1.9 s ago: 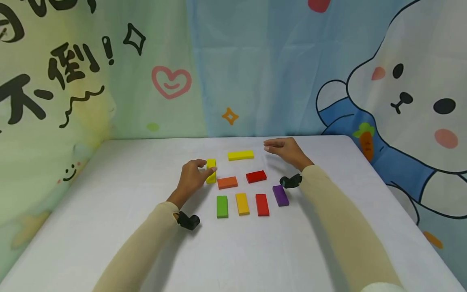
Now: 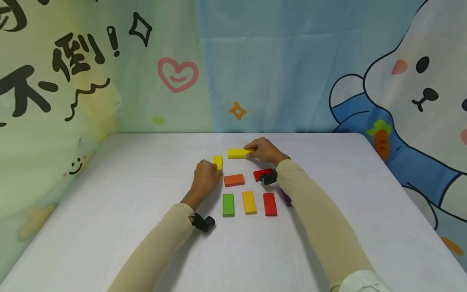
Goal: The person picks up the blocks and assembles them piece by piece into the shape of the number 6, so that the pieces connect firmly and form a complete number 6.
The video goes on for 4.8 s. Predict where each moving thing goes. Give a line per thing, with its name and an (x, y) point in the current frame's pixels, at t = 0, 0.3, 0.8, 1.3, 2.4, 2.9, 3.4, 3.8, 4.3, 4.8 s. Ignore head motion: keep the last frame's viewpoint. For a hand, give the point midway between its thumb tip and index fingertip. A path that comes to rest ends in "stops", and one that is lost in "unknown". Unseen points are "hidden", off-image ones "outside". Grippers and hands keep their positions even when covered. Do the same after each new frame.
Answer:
long yellow block: (240, 153) (236, 153) (234, 152) (234, 151) (231, 149) stops
right hand: (251, 151) (247, 151) (247, 147) (246, 146) (245, 143) (244, 143) (246, 141) (241, 142) (239, 169) (239, 178)

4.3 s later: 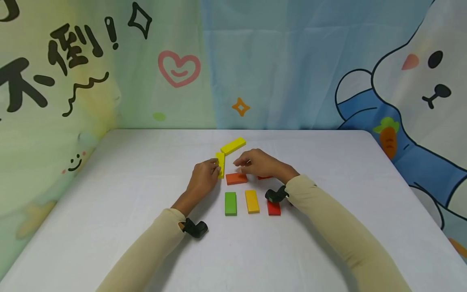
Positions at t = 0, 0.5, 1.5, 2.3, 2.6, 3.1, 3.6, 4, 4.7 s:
right hand: (242, 168) (242, 176) (241, 178) (239, 180) (239, 180) (240, 176) (258, 167) (267, 172) (267, 175)

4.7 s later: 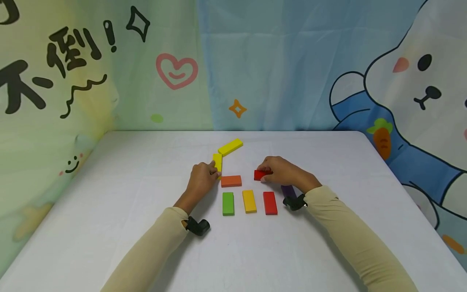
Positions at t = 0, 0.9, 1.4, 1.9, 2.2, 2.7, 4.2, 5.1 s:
red block: (263, 175) (255, 180) stops
right hand: (264, 175) (257, 179) (254, 181) (253, 181) (253, 180) (262, 176) (274, 193) (272, 192)

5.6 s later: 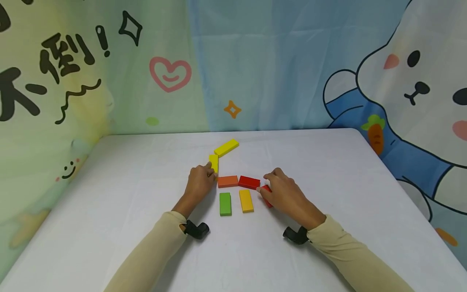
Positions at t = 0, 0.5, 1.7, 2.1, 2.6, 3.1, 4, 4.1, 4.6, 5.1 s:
purple block: (286, 196) (286, 196) hidden (286, 196) (288, 195) (290, 196) (282, 198) (280, 202) (269, 218) (266, 224)
right hand: (266, 185) (254, 193) (277, 189) (289, 193) (291, 195) (293, 197) (285, 200) (283, 203) (273, 220) (269, 225)

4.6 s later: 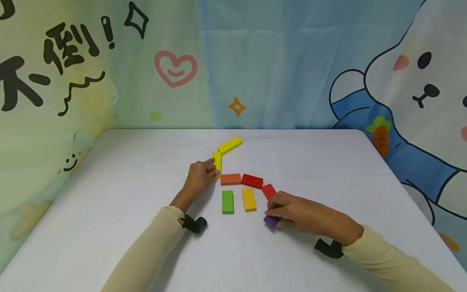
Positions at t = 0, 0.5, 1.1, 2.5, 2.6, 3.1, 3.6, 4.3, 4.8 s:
purple block: (274, 218) (271, 224) (271, 222) (273, 218) (272, 218) (269, 226) stops
left hand: (225, 168) (224, 168) (225, 168) (224, 167) (224, 167) (223, 167) (224, 178) (235, 194) (236, 195)
right hand: (277, 220) (273, 225) (271, 222) (278, 219) (278, 218) (273, 205) (258, 197) (253, 202) (253, 200)

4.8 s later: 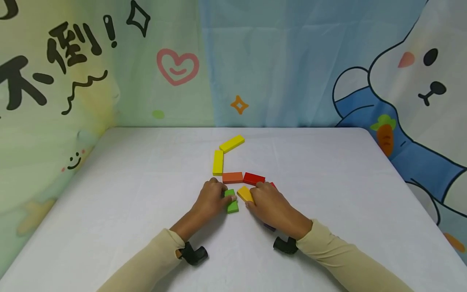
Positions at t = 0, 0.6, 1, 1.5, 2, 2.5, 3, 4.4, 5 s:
golden yellow block: (247, 196) (247, 196) (247, 196) (246, 196) (239, 199) (233, 204) (228, 205) stops
green block: (231, 201) (233, 200) (226, 196) (215, 190) (215, 187) stops
left hand: (238, 194) (241, 193) (232, 184) (220, 177) stops
right hand: (255, 199) (255, 200) (253, 198) (253, 196) (245, 198) (238, 203) (234, 203) stops

